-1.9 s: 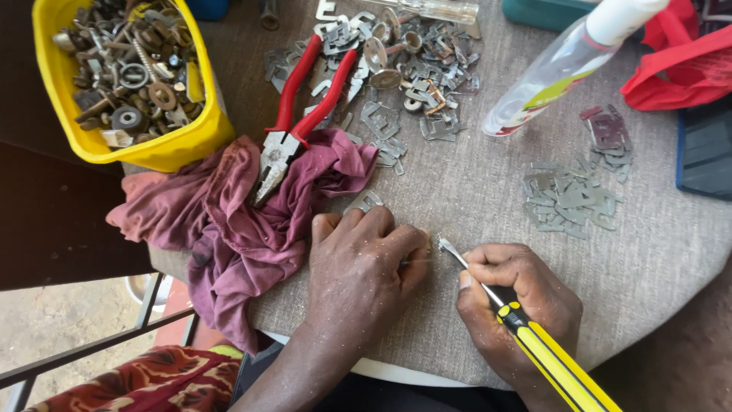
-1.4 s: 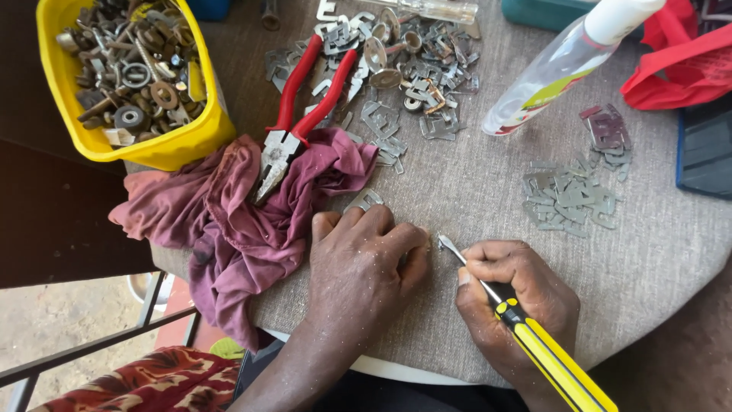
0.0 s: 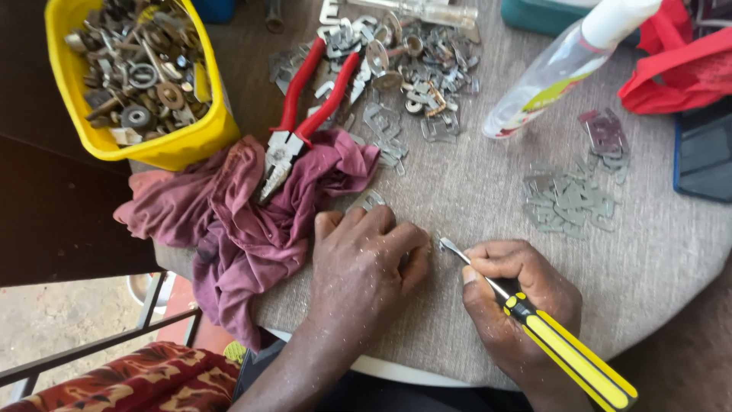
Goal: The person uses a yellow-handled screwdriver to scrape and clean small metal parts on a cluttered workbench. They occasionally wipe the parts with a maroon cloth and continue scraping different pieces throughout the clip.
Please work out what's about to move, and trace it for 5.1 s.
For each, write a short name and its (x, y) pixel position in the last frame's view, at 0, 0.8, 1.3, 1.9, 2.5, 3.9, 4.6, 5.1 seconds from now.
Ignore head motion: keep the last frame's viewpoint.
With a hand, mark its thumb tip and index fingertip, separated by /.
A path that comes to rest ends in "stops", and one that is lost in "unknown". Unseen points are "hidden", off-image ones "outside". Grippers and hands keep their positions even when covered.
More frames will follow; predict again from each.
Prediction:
yellow and black screwdriver: (522, 309) (529, 315) (512, 330) (512, 324) (517, 319) (509, 311) (504, 310) (515, 326)
right hand: (467, 270)/(475, 272) (471, 274)/(478, 273) (460, 286)/(466, 289) (461, 282)/(464, 282) (462, 277)/(470, 279) (457, 273)/(464, 273) (455, 272)/(462, 271) (458, 283)/(466, 284)

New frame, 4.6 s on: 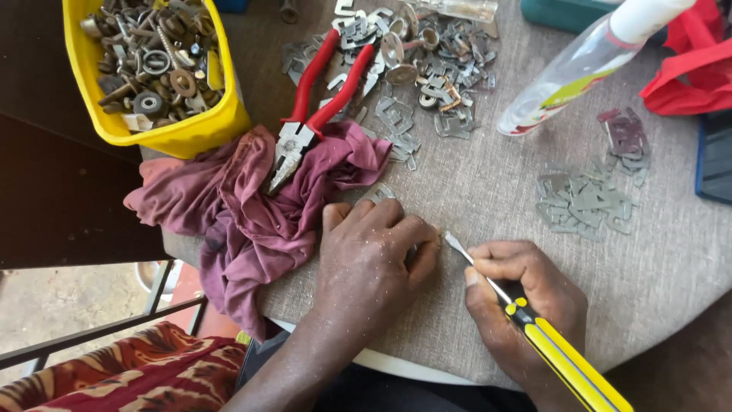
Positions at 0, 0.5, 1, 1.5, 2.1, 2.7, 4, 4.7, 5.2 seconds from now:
yellow and black screwdriver: (520, 314) (531, 330) (528, 331) (528, 330) (526, 326) (531, 321) (527, 302) (528, 301) (519, 303)
right hand: (470, 272)/(477, 272) (473, 284)/(481, 285) (473, 285)/(482, 287) (474, 282)/(480, 286) (473, 283)/(478, 284) (474, 276)/(481, 278) (474, 263)/(479, 260) (473, 261)/(481, 262) (466, 264)/(473, 264)

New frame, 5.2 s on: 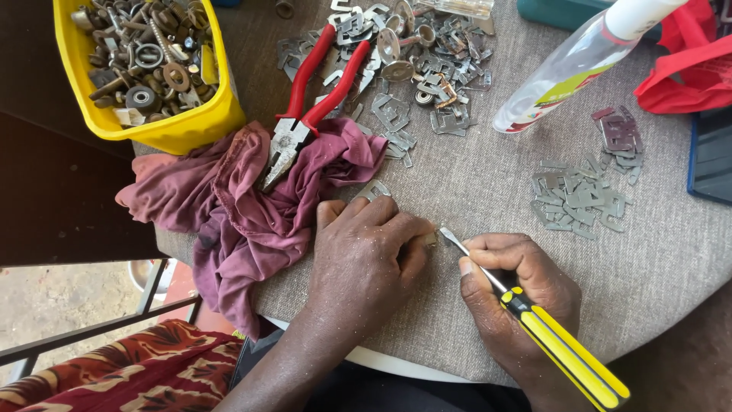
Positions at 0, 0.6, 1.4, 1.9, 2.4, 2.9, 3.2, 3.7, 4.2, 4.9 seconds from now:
yellow and black screwdriver: (517, 303) (538, 302) (552, 300) (542, 304) (528, 305) (530, 301) (525, 296) (539, 316) (523, 329) (527, 319)
left hand: (422, 235)/(427, 234) (421, 235)/(423, 237) (418, 242)/(411, 239) (441, 244)/(410, 238) (436, 248)/(421, 242) (437, 247)/(421, 244) (435, 246)/(422, 244) (432, 259)/(422, 236) stops
right hand: (465, 265)/(472, 264) (477, 262)/(488, 262) (486, 263)/(498, 261) (478, 270)/(487, 273) (468, 268)/(476, 271) (469, 265)/(477, 268) (464, 262)/(469, 264) (472, 278)/(482, 282) (465, 285)/(476, 288) (465, 277)/(475, 279)

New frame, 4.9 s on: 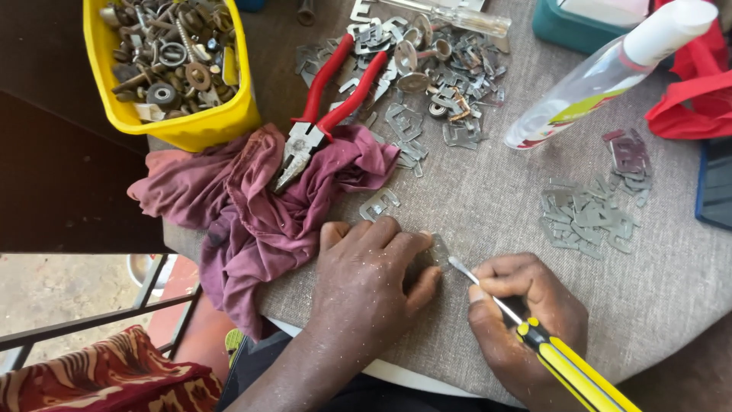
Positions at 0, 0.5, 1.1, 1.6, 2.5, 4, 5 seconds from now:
yellow and black screwdriver: (534, 335) (576, 332) (563, 331) (537, 333) (533, 323) (514, 321) (523, 322)
left hand: (439, 269)/(428, 246) (428, 267)/(445, 252) (413, 274)/(418, 280) (429, 264)/(413, 270) (427, 264)/(416, 278) (427, 265)/(413, 278) (429, 263)/(415, 271)
right hand: (472, 289)/(482, 291) (504, 285)/(514, 291) (494, 291)/(500, 295) (472, 290)/(477, 293) (469, 284)/(476, 286) (456, 283)/(462, 280) (462, 281)/(470, 283)

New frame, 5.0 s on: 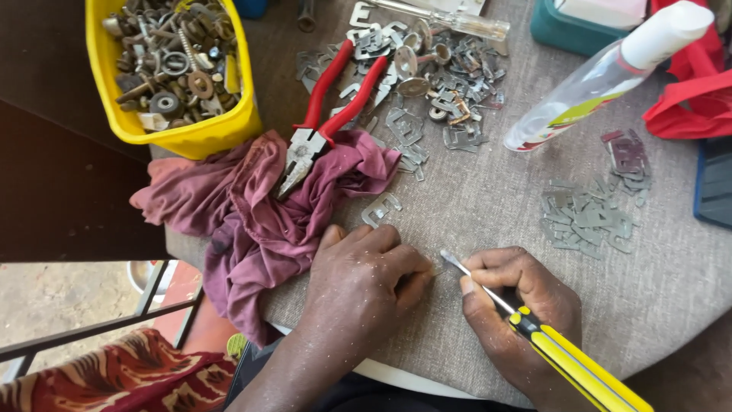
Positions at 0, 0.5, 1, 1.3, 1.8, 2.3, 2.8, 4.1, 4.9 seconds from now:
yellow and black screwdriver: (525, 323) (530, 335) (529, 329) (528, 328) (527, 334) (534, 331) (523, 334) (540, 248) (513, 267)
red-handled pliers: (320, 120) (320, 120) (320, 120) (320, 120) (320, 120) (320, 120) (320, 120) (320, 120) (324, 104)
maroon cloth: (261, 215) (261, 215) (261, 215) (261, 215) (261, 215) (261, 215) (261, 215) (261, 215) (228, 206)
small flat metal plate: (437, 265) (431, 266) (430, 265) (431, 267) (429, 265) (435, 266) (433, 254) (427, 281) (422, 272)
left hand: (431, 265)/(417, 274) (424, 267)/(422, 264) (426, 266)/(421, 269) (432, 263)/(420, 271) (426, 262)/(413, 276) (435, 273)/(415, 271) (432, 265)/(420, 274) (447, 297)/(430, 277) (349, 233)/(355, 217)
right hand: (464, 283)/(472, 285) (466, 293)/(476, 296) (465, 294)/(472, 296) (465, 293)/(468, 291) (462, 295)/(466, 294) (471, 284)/(477, 293) (463, 290)/(473, 294) (483, 272)/(534, 300) (365, 132)/(312, 100)

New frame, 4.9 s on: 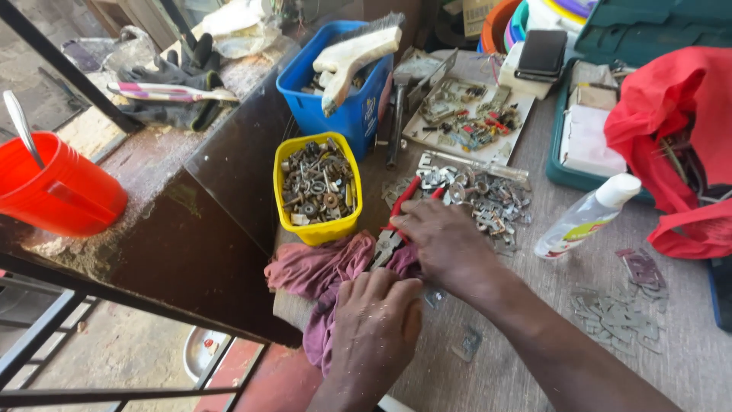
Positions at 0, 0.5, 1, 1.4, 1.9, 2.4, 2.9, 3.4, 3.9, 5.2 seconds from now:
yellow and black screwdriver: (506, 304) (482, 297) (482, 297) (482, 297) (482, 297) (482, 297) (482, 297) (482, 297) (482, 297) hidden
red-handled pliers: (398, 222) (401, 206) (404, 187) (418, 186) stops
maroon cloth: (334, 280) (334, 280) (336, 283) (357, 283) (354, 285) (366, 281) (370, 284) (372, 281) (358, 292) (348, 294)
small flat metal plate: (467, 343) (467, 343) (467, 343) (474, 345) (468, 324) (461, 303) (455, 280) (463, 262) hidden (415, 284)
left hand: (416, 299)/(420, 290) (393, 300)/(396, 280) (393, 281)/(391, 274) (377, 266)/(386, 268) (415, 291)/(425, 272) (422, 266)/(424, 261) (413, 295)/(412, 295) (396, 291)/(394, 284) (409, 292)/(384, 283) (409, 288)/(416, 288)
right hand: (424, 240)/(391, 219) (427, 217)/(389, 204) (422, 193)/(407, 175) (466, 362)/(473, 326) (480, 284)/(482, 283) (454, 285)/(449, 284) (453, 272)/(450, 264) (471, 267)/(468, 253) (428, 301)/(435, 299) (447, 291)/(437, 271)

